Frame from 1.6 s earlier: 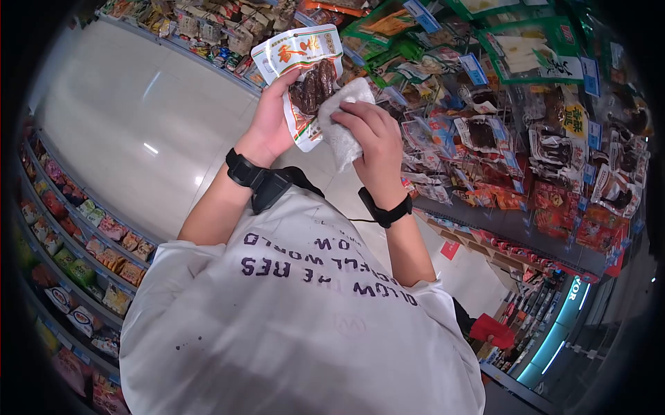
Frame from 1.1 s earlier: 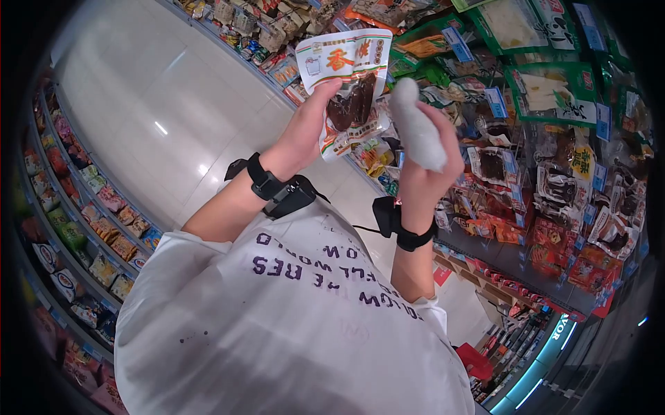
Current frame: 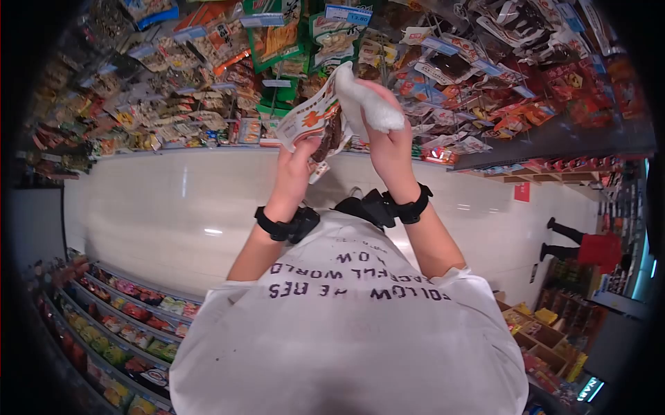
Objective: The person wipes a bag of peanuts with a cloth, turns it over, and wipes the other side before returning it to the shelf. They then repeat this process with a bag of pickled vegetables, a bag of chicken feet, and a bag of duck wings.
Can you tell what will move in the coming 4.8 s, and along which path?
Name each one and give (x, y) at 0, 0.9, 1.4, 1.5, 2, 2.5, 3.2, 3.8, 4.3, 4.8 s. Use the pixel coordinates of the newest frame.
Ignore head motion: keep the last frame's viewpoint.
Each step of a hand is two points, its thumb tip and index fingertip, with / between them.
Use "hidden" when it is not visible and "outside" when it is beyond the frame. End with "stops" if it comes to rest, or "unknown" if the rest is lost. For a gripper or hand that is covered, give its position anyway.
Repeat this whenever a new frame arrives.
white packet of duck wings: (320, 124) (435, 80) (427, 90) (424, 88) (438, 66) (481, 82) (455, 97) (450, 100) (435, 93) (439, 76)
white cloth: (366, 102) (511, 94) (479, 90) (471, 84) (486, 91) (504, 103) (489, 109) (474, 123) (475, 121) (467, 115)
left hand: (313, 138)/(318, 120) (429, 96)/(427, 80) (434, 112)/(413, 85) (433, 111)/(415, 87) (439, 69)/(435, 53) (482, 82)/(461, 57) (466, 107)/(454, 95) (451, 144)/(448, 121) (437, 111)/(426, 96) (427, 75)/(432, 70)
right hand: (367, 116)/(361, 85) (508, 97)/(518, 85) (477, 97)/(474, 78) (471, 92)/(465, 75) (480, 105)/(491, 80) (499, 97)/(484, 83) (485, 118)/(497, 92) (472, 130)/(481, 103) (470, 133)/(482, 106) (470, 142)/(472, 135)

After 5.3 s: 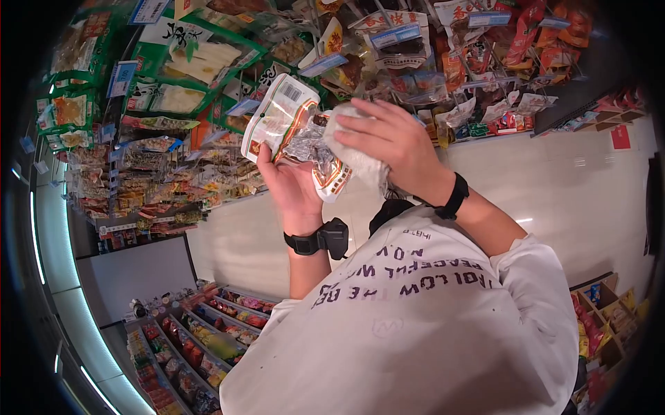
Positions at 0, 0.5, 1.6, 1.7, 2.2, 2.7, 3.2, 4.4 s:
white packet of duck wings: (297, 137) (304, 134) (445, 18) (485, 8) hidden hidden hidden hidden
white cloth: (356, 147) (379, 126) (478, 114) (538, 103) hidden hidden hidden hidden
left hand: (261, 143)/(283, 115) (259, 142)/(277, 115) (472, 122)/outside (482, 106)/outside unknown
right hand: (366, 147)/(346, 135) (377, 125)/(361, 104) (406, 91)/(425, 21) (474, 82)/(468, 19) unknown

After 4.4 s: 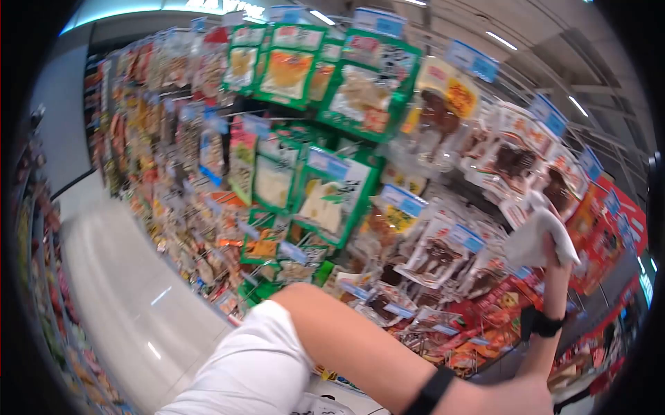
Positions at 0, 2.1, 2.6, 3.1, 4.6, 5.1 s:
white cloth: (540, 234) hidden (540, 241) (561, 252) (323, 363) (272, 362)
white packet with braised poultry leg: (553, 187) (553, 187) (554, 192) (571, 204) (346, 356) (261, 351)

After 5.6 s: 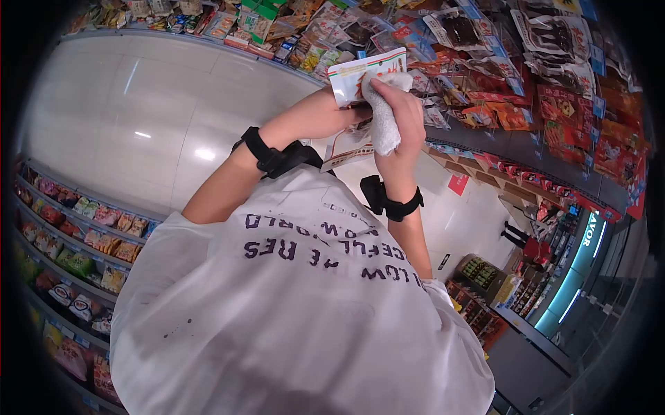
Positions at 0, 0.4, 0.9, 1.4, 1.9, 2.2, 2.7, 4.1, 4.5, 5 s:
white cloth: (386, 112) (375, 115) (466, 157) (497, 199) (492, 166) (510, 151) (490, 120) (499, 120) (490, 115) (489, 113)
white packet with braised poultry leg: (359, 102) (359, 103) (411, 139) (459, 172) (464, 129) (463, 117) (451, 86) (448, 70) (451, 80) (446, 92)
left hand: (367, 114)/(378, 96) (365, 123)/(377, 108) (436, 156)/(437, 137) (477, 193)/(479, 178) (487, 145)/(484, 132) (489, 129)/(484, 115) (472, 87)/(472, 82) (462, 63)/(468, 62) (479, 94)/(472, 85) (464, 100)/(461, 98)
right hand: (369, 112)/(377, 84) (361, 118)/(367, 88) (458, 155)/(470, 141) (489, 198)/(501, 192) (484, 175)/(496, 163) (504, 149)/(518, 140) (483, 127)/(495, 113) (491, 123)/(498, 110) (485, 114)/(492, 101) (480, 118)/(492, 99)

